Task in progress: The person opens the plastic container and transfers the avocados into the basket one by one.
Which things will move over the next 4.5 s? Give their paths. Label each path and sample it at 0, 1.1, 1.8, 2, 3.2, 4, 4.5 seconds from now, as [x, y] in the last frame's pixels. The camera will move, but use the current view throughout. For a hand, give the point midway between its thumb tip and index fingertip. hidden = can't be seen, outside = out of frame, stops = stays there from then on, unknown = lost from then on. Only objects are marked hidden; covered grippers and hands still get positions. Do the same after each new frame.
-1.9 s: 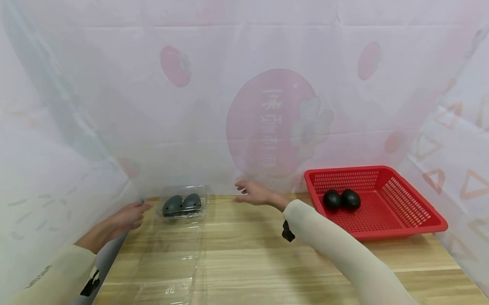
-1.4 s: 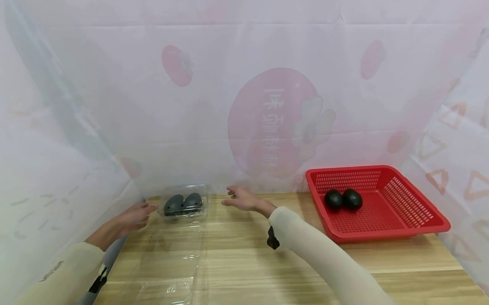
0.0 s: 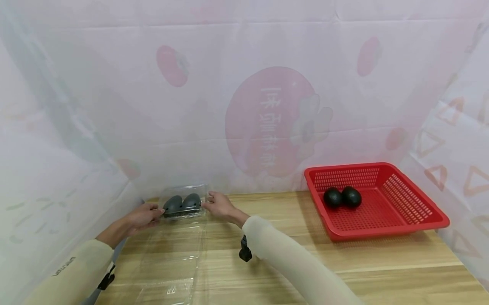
clear plastic clamshell container: [183, 202] [194, 193] [214, 192] [221, 194] [256, 213] [266, 223] [266, 227]
dark green avocado: [191, 203] [205, 194] [225, 194] [231, 196] [266, 214] [275, 226] [276, 230]
dark green avocado: [173, 206] [186, 198] [205, 198] [211, 200] [245, 217] [254, 228] [255, 231]
left hand: [154, 206] [167, 201] [185, 205] [191, 204] [225, 221] [238, 237] [239, 240]
right hand: [200, 197] [211, 187] [232, 186] [238, 187] [274, 206] [284, 219] [286, 224]

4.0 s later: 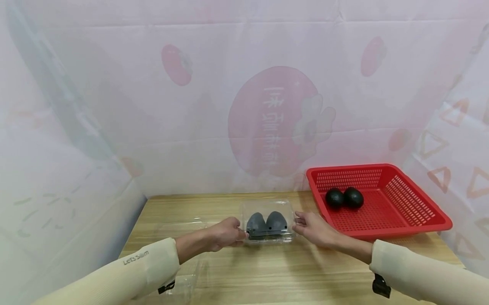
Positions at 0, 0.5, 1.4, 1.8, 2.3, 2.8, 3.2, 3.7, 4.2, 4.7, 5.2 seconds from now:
left hand: [239, 235] [240, 238] [238, 218] [246, 213] [268, 224] [283, 235] [291, 241] [290, 248] [291, 251] [291, 248] [292, 244]
right hand: [286, 219] [287, 224] [291, 230] [294, 242] [292, 250] [291, 250] [291, 248] stops

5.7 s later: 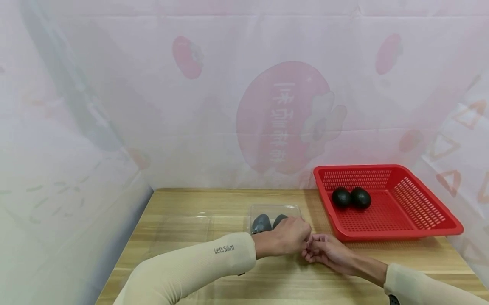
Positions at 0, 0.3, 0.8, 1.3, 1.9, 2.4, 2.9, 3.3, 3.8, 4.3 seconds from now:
left hand: [296, 242] [296, 239] [277, 223] [257, 220] [233, 235] [238, 242] [240, 242] [241, 244] stops
right hand: [298, 246] [297, 245] [299, 250] [305, 264] [288, 251] [266, 240] [251, 238] [247, 242] stops

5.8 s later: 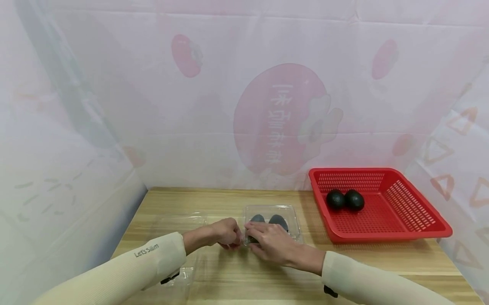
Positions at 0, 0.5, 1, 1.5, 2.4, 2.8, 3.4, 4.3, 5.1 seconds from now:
left hand: [234, 244] [239, 232] [245, 230] [249, 229] unknown
right hand: [241, 240] [245, 231] [253, 221] [255, 216] [266, 197] [271, 182] [272, 170] [277, 169] [278, 183]

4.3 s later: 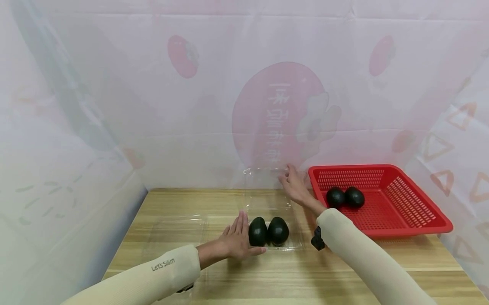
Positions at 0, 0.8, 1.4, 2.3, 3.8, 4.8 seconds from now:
right hand: [277, 168] [278, 182] [274, 193] [271, 195] [267, 212] [269, 231]

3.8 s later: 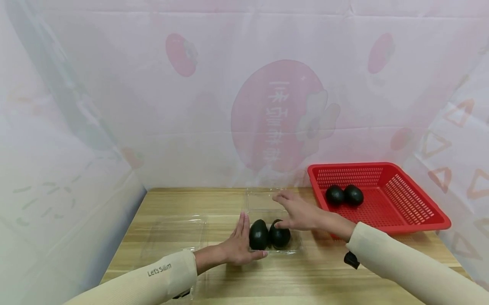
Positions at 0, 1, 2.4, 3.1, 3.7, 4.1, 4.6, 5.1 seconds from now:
right hand: [267, 211] [269, 229] [267, 234] [267, 238] [267, 239] [267, 237] [267, 233] [267, 229]

